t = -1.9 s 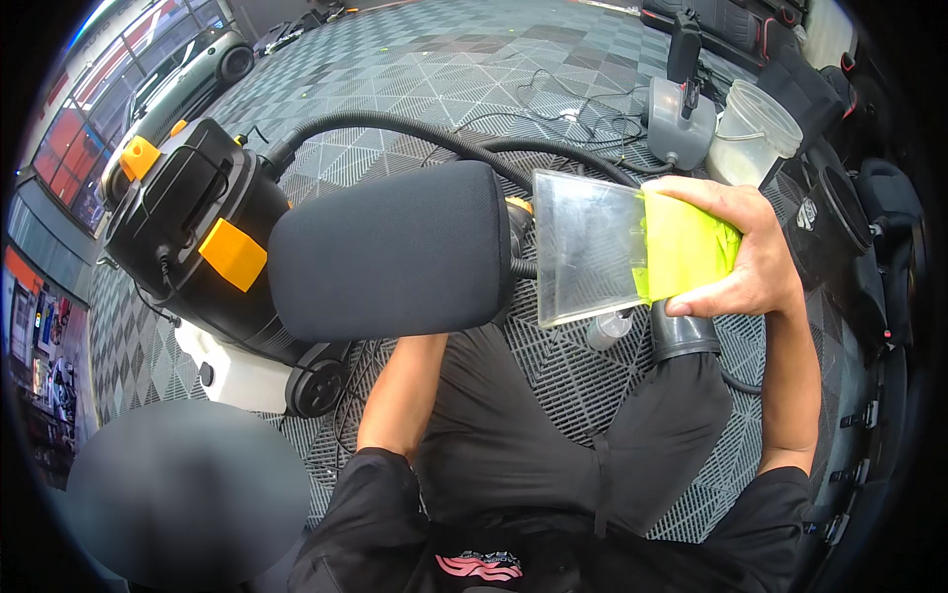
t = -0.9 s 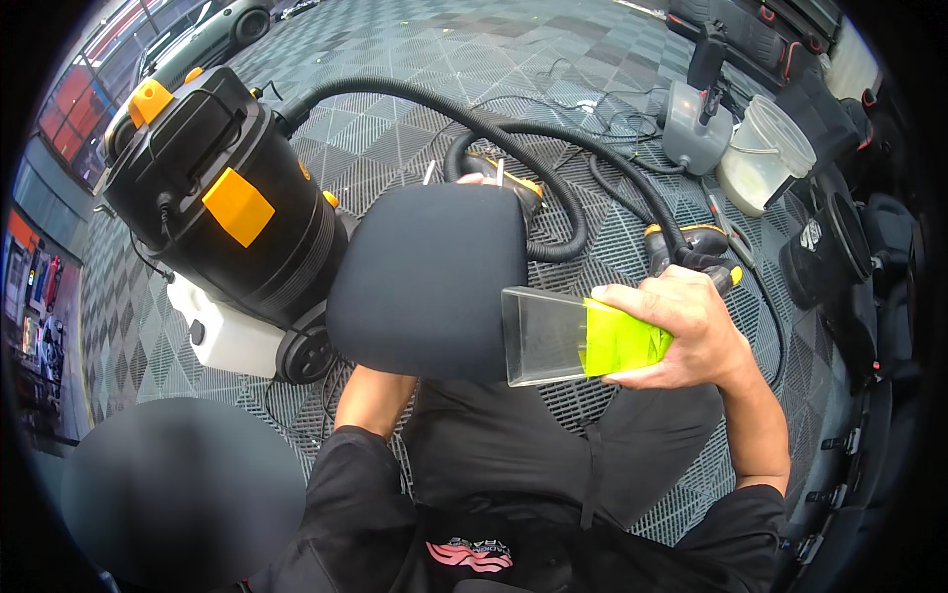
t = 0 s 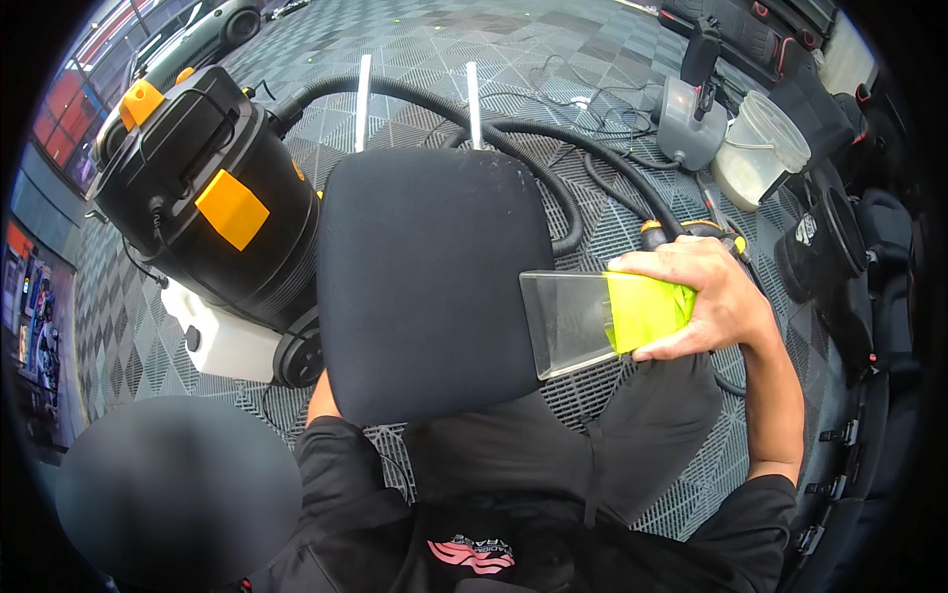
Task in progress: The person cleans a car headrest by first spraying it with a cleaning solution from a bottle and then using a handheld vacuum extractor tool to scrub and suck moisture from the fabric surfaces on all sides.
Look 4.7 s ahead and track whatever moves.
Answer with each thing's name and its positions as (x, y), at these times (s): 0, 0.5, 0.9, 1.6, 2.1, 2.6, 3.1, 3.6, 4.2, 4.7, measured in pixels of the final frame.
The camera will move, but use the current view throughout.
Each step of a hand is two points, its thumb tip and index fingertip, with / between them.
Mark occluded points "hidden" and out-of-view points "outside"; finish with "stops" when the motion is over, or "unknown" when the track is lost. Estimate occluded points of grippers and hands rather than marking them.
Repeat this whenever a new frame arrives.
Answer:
black fabric car headrest with metal posts: (432, 282) (414, 292) (425, 292) (423, 312) (434, 275) (452, 262) (440, 267) (434, 274) (397, 289) (367, 311)
clear vacuum extractor nozzle with green tape: (607, 316) (547, 285) (516, 242) (461, 269) (434, 265) (448, 269) (458, 280) (476, 290) (535, 320) (584, 350)
left hand: (444, 170)/(458, 201) (412, 168)/(417, 214) (392, 181)/(406, 222) (375, 194)/(408, 213) (329, 184)/(398, 183) (328, 164)/(375, 192) (296, 167)/(343, 186) (312, 212)/(360, 240) (285, 240)/(327, 260) (269, 255)/(311, 273)
right hand: (641, 351)/(621, 264) (584, 317)/(560, 245) (550, 294)/(531, 204) (494, 310)/(476, 239) (479, 315)/(456, 221) (500, 333)/(467, 219) (508, 340)/(475, 229) (528, 351)/(494, 239) (580, 381)/(552, 267) (619, 404)/(604, 293)

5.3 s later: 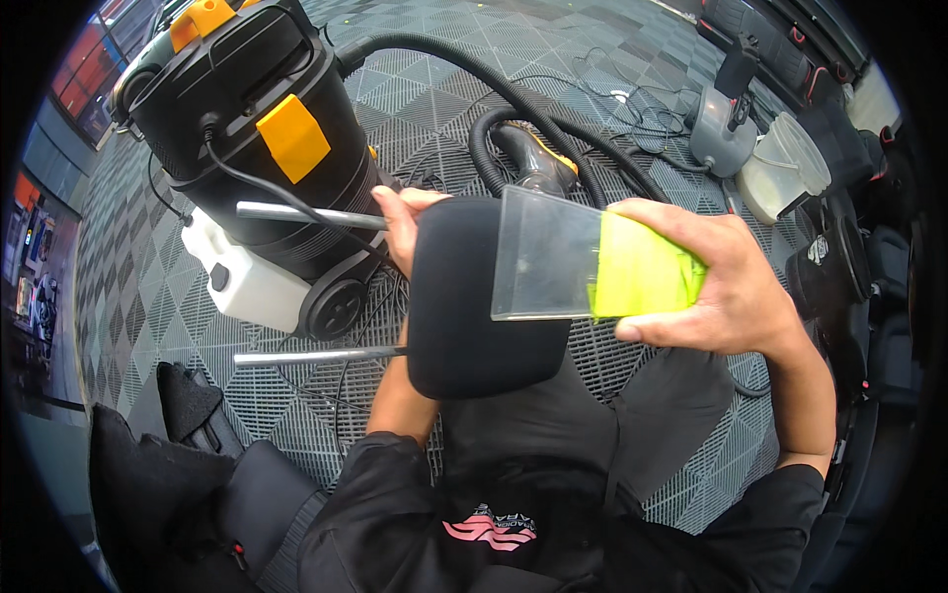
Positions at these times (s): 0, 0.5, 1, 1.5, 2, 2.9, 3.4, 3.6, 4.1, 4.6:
black fabric car headrest with metal posts: (481, 296) (505, 296) (516, 296) (510, 292) (491, 296) (413, 294) (462, 278) (456, 305) (461, 310) (465, 312)
clear vacuum extractor nozzle with green tape: (597, 262) (588, 258) (581, 247) (607, 269) (628, 279) (706, 261) (602, 247) (580, 253) (560, 326) (562, 299)
left hand: (369, 193)/(432, 214) (458, 170)/(510, 206) (438, 172)/(504, 200) (396, 166)/(454, 198) (347, 169)/(398, 211) (245, 220)/(305, 209) (401, 312)/(424, 232) (434, 335)/(438, 264) (485, 439)/(461, 323) (510, 423)/(447, 312)
right hand: (626, 331)/(621, 213) (618, 315)/(607, 215) (616, 312)/(604, 207) (638, 335)/(629, 220) (658, 342)/(651, 231) (719, 325)/(719, 226) (632, 294)/(619, 213) (616, 304)/(597, 219) (600, 359)/(571, 287) (597, 332)/(571, 269)

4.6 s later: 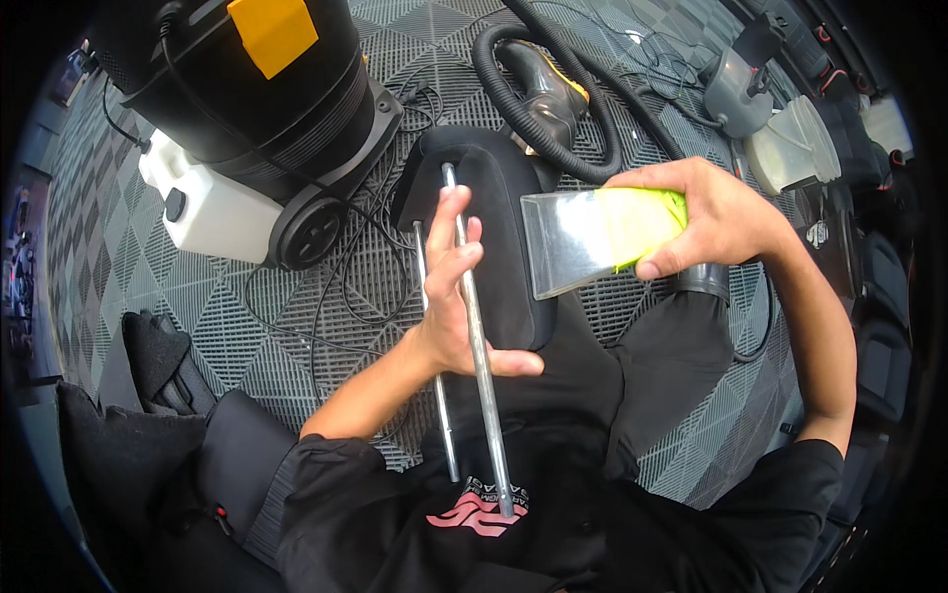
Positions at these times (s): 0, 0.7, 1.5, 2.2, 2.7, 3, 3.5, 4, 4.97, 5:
black fabric car headrest with metal posts: (489, 237) (482, 238) (470, 299) (484, 320) (591, 257) (618, 218) (501, 26) (584, 31) (410, 12) (443, 18)
clear vacuum extractor nozzle with green tape: (604, 233) (579, 280) (657, 283) (673, 290) (708, 311) (733, 299) (767, 121) (770, 138) (762, 222) (772, 214)
left hand: (532, 376)/(470, 236) (461, 174)/(469, 189) (552, 253)/(506, 261) (569, 314)/(525, 261) (549, 357)/(578, 255) (478, 319)/(545, 166) (467, 95)/(469, 38) (387, 104)/outside (208, 192)/(311, 62) (240, 208)/(328, 64)
right hand: (646, 278)/(614, 199) (617, 323)/(600, 235) (685, 338)/(686, 233) (693, 341)/(702, 239) (724, 374)/(743, 249) (745, 352)/(765, 236) (793, 240)/(791, 91) (777, 261)/(792, 104) (760, 303)/(786, 192) (764, 297)/(788, 183)

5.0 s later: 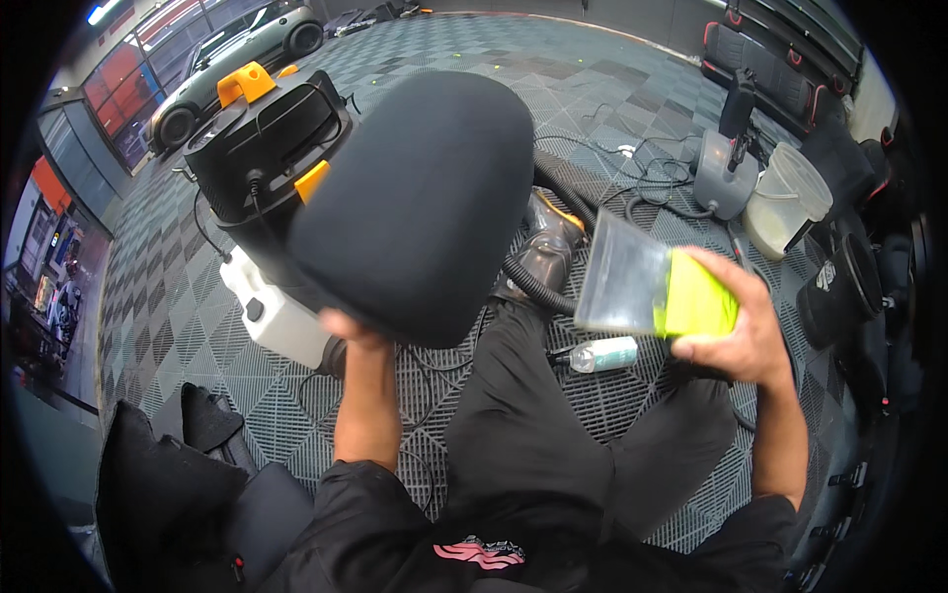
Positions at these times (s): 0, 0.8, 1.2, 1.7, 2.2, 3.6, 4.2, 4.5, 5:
black fabric car headrest with metal posts: (418, 208) (466, 256) (398, 246) (472, 283) (515, 353) (462, 392) (427, 402) (419, 398) (439, 414)
clear vacuum extractor nozzle with green tape: (659, 286) (577, 262) (595, 307) (622, 271) (567, 304) (542, 358) (526, 388) (549, 391) (510, 390)
left hand: (306, 323)/(355, 241) (494, 380)/(467, 299) (334, 405)/(352, 330) (484, 396)/(488, 340) (511, 439)/(516, 400) (439, 430)/(450, 386) (404, 377)/(418, 353) (371, 369)/(399, 322) (371, 374)/(409, 349)
right hand: (667, 354)/(675, 253) (605, 332)/(597, 226) (622, 357)/(613, 269) (647, 331)/(638, 225) (596, 344)/(580, 269) (579, 394)/(557, 319) (569, 427)/(543, 343) (590, 432)/(574, 333) (552, 423)/(522, 339)

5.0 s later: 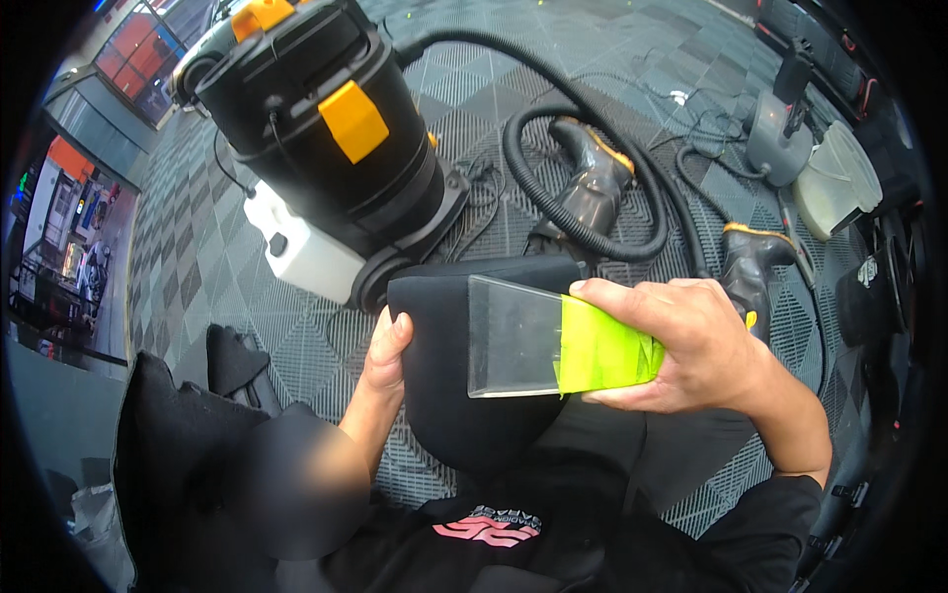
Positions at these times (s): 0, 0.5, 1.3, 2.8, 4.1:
black fabric car headrest with metal posts: (477, 360) (461, 370) (465, 365) (518, 279) (522, 351)
clear vacuum extractor nozzle with green tape: (563, 342) (519, 322) (575, 298) (627, 311) (579, 254)
left hand: (404, 311)/(449, 285) (371, 330)/(421, 317) (362, 324)/(419, 316) (578, 354)/(546, 333) (471, 424)/(456, 392)
right hand: (603, 385)/(584, 285) (561, 357)/(528, 283) (608, 320)/(585, 263) (655, 364)/(643, 274) (603, 291)/(594, 221)

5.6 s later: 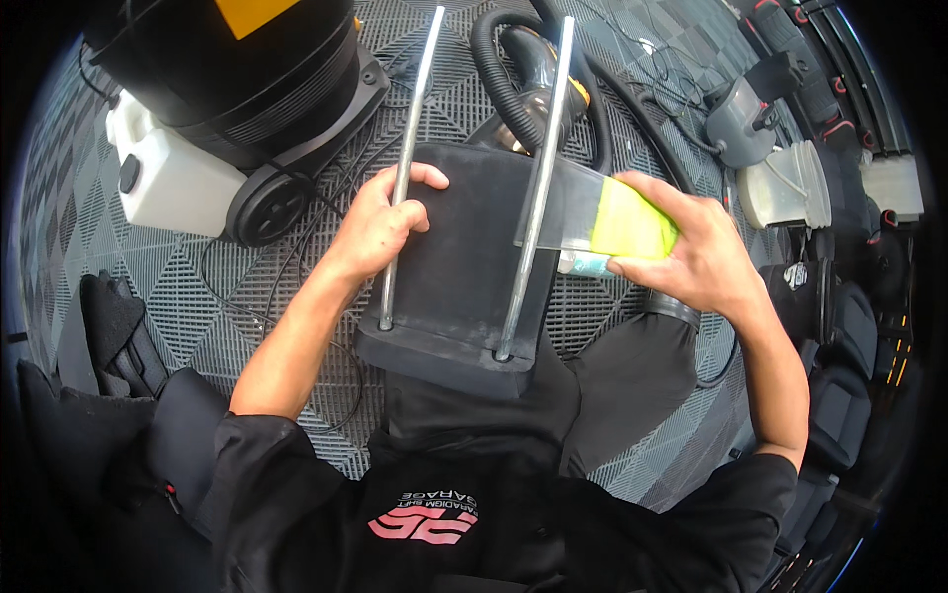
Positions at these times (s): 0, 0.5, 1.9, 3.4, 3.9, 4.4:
black fabric car headrest with metal posts: (462, 267) (457, 259) (501, 230) (497, 200) (429, 191) (425, 189)
clear vacuum extractor nozzle with green tape: (597, 212) (540, 208) (550, 262) (587, 325) (559, 265) (549, 275)
left hand: (418, 219)/(439, 188) (419, 214)/(441, 184) (463, 171)/(487, 142) (443, 142)/(451, 137) (364, 202)/(365, 194) (353, 186)/(356, 180)
right hand: (623, 267)/(624, 183) (576, 253)/(570, 180) (591, 309)/(579, 227) (619, 354)/(623, 300) (597, 302)/(604, 251) (591, 307)/(596, 263)

